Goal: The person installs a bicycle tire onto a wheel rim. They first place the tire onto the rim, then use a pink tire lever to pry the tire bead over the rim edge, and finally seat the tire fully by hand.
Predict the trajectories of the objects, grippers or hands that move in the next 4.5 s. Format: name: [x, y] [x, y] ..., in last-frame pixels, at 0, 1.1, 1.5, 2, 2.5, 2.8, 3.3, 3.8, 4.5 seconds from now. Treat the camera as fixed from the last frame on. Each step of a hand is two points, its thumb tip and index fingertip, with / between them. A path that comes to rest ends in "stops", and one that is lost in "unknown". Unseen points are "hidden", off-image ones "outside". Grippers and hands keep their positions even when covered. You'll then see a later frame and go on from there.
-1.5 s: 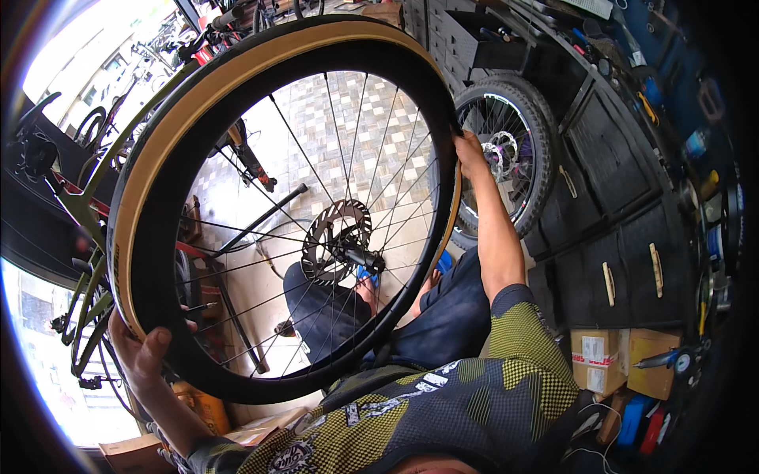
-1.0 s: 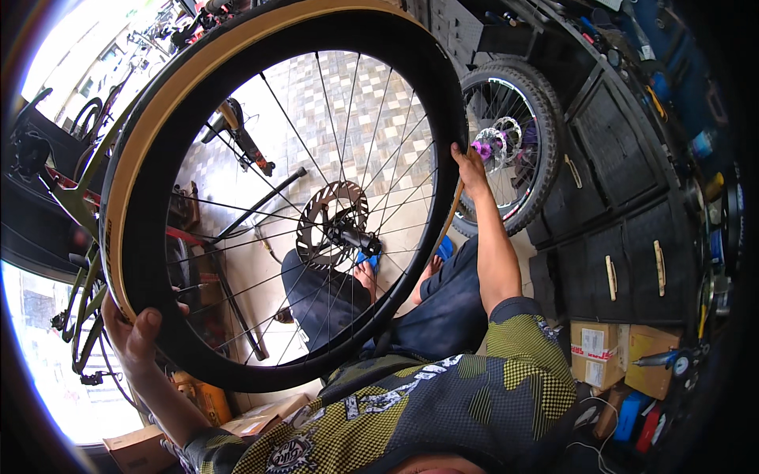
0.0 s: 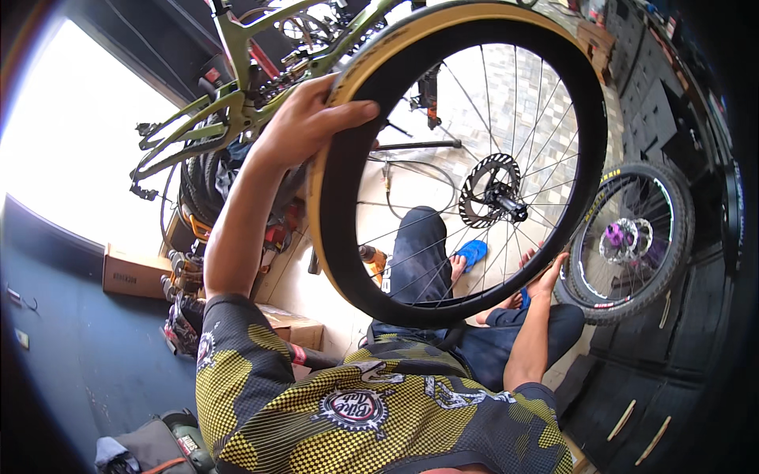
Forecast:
black bicycle wheel with tan-wall tire: [463, 168] [557, 199] [565, 142] [562, 140] [545, 167] [546, 168] [554, 170] [568, 178] [546, 147]
left hand: [374, 110]/[366, 98] [495, 246]/[481, 200] [404, 57]/[409, 62] [372, 91]/[399, 104] [388, 100]/[385, 110] [377, 89]/[394, 108] [384, 58]/[392, 77] [403, 3]/[384, 21] [336, 23]/[338, 34]
right hand: [570, 254]/[540, 243] [579, 279]/[556, 268] [663, 277]/[648, 266] [705, 264]/[701, 258] [693, 258]/[686, 250] [696, 265]/[687, 259] [695, 271]/[680, 275] [699, 266]/[685, 257] [671, 272]/[647, 274]

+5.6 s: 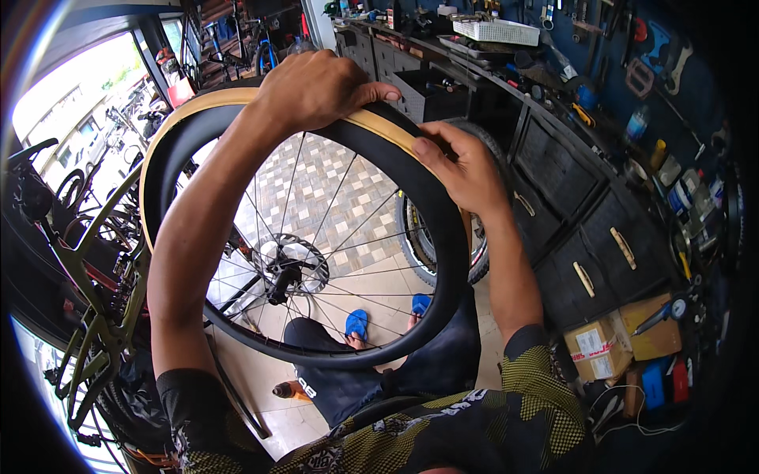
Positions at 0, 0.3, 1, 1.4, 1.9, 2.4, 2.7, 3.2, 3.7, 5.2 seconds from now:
black bicycle wheel with tan-wall tire: [308, 225] [298, 223] [292, 225] [297, 228] [297, 229] [291, 224] [299, 227] [307, 229] [309, 232] [336, 225]
left hand: [394, 94]/[346, 96] [383, 79]/[343, 90] [370, 144]/[340, 99] [380, 139]/[335, 113] [385, 116]/[345, 106] [285, 72]/[249, 92] [330, 60]/[294, 75] [326, 67]/[279, 89] [282, 90]/[249, 110] [315, 88]/[286, 102]
right hand: [418, 139]/[414, 138] [411, 125]/[414, 134] [407, 136]/[405, 137] [407, 135]/[402, 143] [381, 124]/[381, 133] [412, 111]/[413, 126] [341, 92]/[358, 93] [358, 88]/[379, 102] [319, 97]/[340, 77] [361, 84]/[366, 85]

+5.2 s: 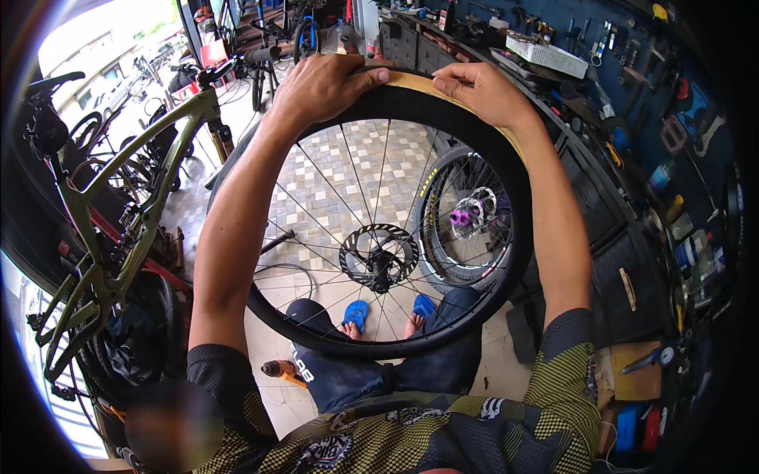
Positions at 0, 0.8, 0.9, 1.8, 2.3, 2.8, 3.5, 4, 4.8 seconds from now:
left hand: [387, 75]/[349, 81] [395, 82]/[354, 77] [394, 80]/[354, 75] [316, 88]/[293, 103] [321, 83]/[303, 100] [250, 216]/[245, 207] [313, 217]/[305, 210] [352, 208]/[343, 205] [347, 212]/[336, 211]
right hand: [431, 82]/[431, 83] [427, 88]/[427, 89] [416, 85]/[418, 86] [342, 80]/[359, 68] [341, 82]/[367, 77] [414, 65]/[422, 71] [459, 75]/[458, 80] [454, 106]/[470, 114] [504, 60]/[508, 60]

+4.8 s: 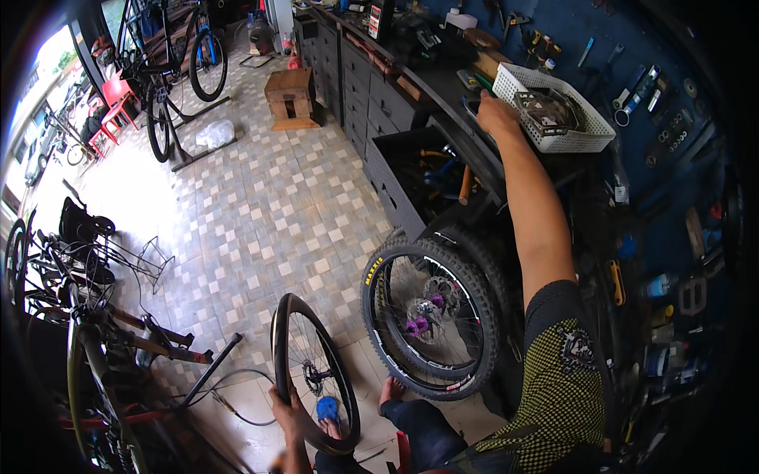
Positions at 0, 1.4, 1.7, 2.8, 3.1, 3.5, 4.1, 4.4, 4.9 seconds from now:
black bicycle wheel with tan-wall tire: [314, 373] [300, 377] [308, 406] [320, 450] [319, 452] [317, 451] [315, 452] [314, 446] [316, 435]
pink tire lever: hidden [363, 217] [364, 369] [334, 447] [326, 447] [324, 444] [303, 417] [289, 396] [287, 411]
left hand: [292, 389]/[280, 387] [278, 374]/[264, 368] [296, 407]/[274, 391] [301, 442]/[295, 433] [304, 443]/[296, 432] [305, 442]/[298, 431] [302, 445]/[294, 437] [296, 440]/[291, 435] [294, 385]/[277, 389]
right hand: [485, 110]/[489, 104] [387, 208]/[385, 195] [364, 375]/[366, 355] [332, 453]/[337, 446] [329, 446]/[329, 443] [330, 442]/[329, 439] [308, 414]/[313, 412] [301, 398]/[303, 396] [296, 411]/[298, 406]

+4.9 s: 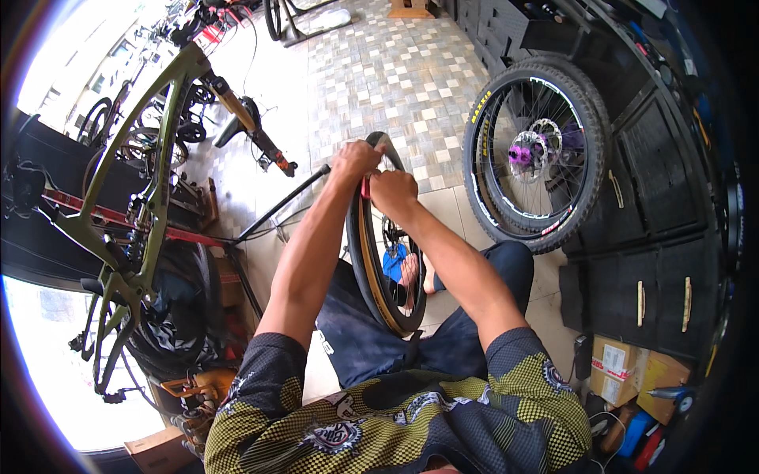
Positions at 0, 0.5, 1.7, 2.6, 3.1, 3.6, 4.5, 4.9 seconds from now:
black bicycle wheel with tan-wall tire: [387, 235] [382, 236] [387, 231] [391, 228] [409, 220] [404, 227] stops
pink tire lever: [366, 187] [356, 193] [374, 162] [399, 153] [460, 139] [451, 145] [437, 138] [439, 135]
left hand: [386, 149]/[363, 163] [367, 153]/[349, 165] [359, 141]/[358, 155] [363, 125]/[352, 143] [375, 254]/[383, 252] [406, 244]/[378, 215] [384, 214]/[379, 230] [380, 208]/[386, 207]
right hand: [378, 186]/[380, 186] [372, 192]/[371, 196] [380, 162]/[384, 167] [392, 251]/[408, 219] [414, 202]/[401, 219] [412, 206]/[405, 209] [397, 231]/[403, 217] [385, 269]/[393, 239]

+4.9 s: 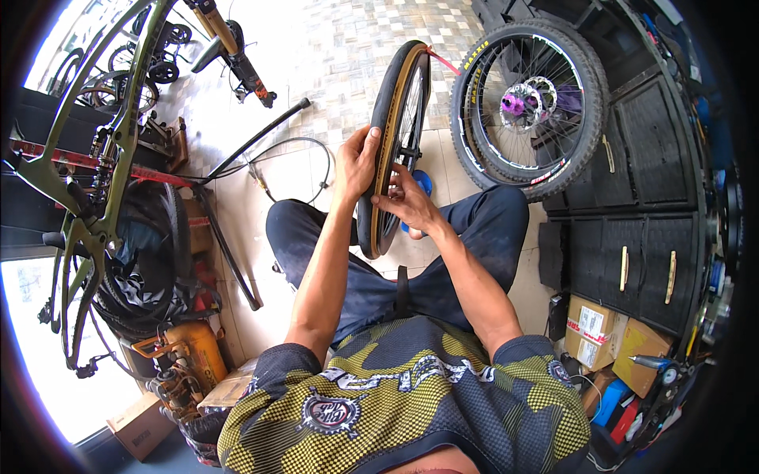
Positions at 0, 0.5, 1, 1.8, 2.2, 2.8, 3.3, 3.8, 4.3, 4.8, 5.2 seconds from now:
black bicycle wheel with tan-wall tire: [395, 149] [396, 154] [386, 155] [394, 146] [395, 142] [395, 123] [389, 143] [395, 152] [409, 139] [403, 143] [398, 151]
pink tire lever: [444, 62] [446, 88] [412, 114] [410, 149] [416, 152] [425, 156] [408, 198] [409, 250] [330, 221] [313, 204] [298, 189]
left hand: [374, 128]/[378, 130] [387, 219]/[378, 194] [393, 109]/[382, 127] [392, 226]/[377, 203] [386, 209]/[381, 190] [394, 128]/[386, 116] [365, 99]/[387, 112] [401, 238]/[364, 205] [372, 140]/[359, 112] [391, 132]/[376, 104] [387, 133]/[373, 122]
right hand: [374, 197]/[383, 167] [410, 94]/[398, 107] [400, 180]/[395, 177] [408, 97]/[394, 114] [404, 99]/[400, 104] [403, 180]/[397, 170] [401, 168]/[388, 168] [409, 88]/[396, 103] [474, 84]/[479, 98] [415, 121]/[413, 95] [403, 129]/[409, 115]

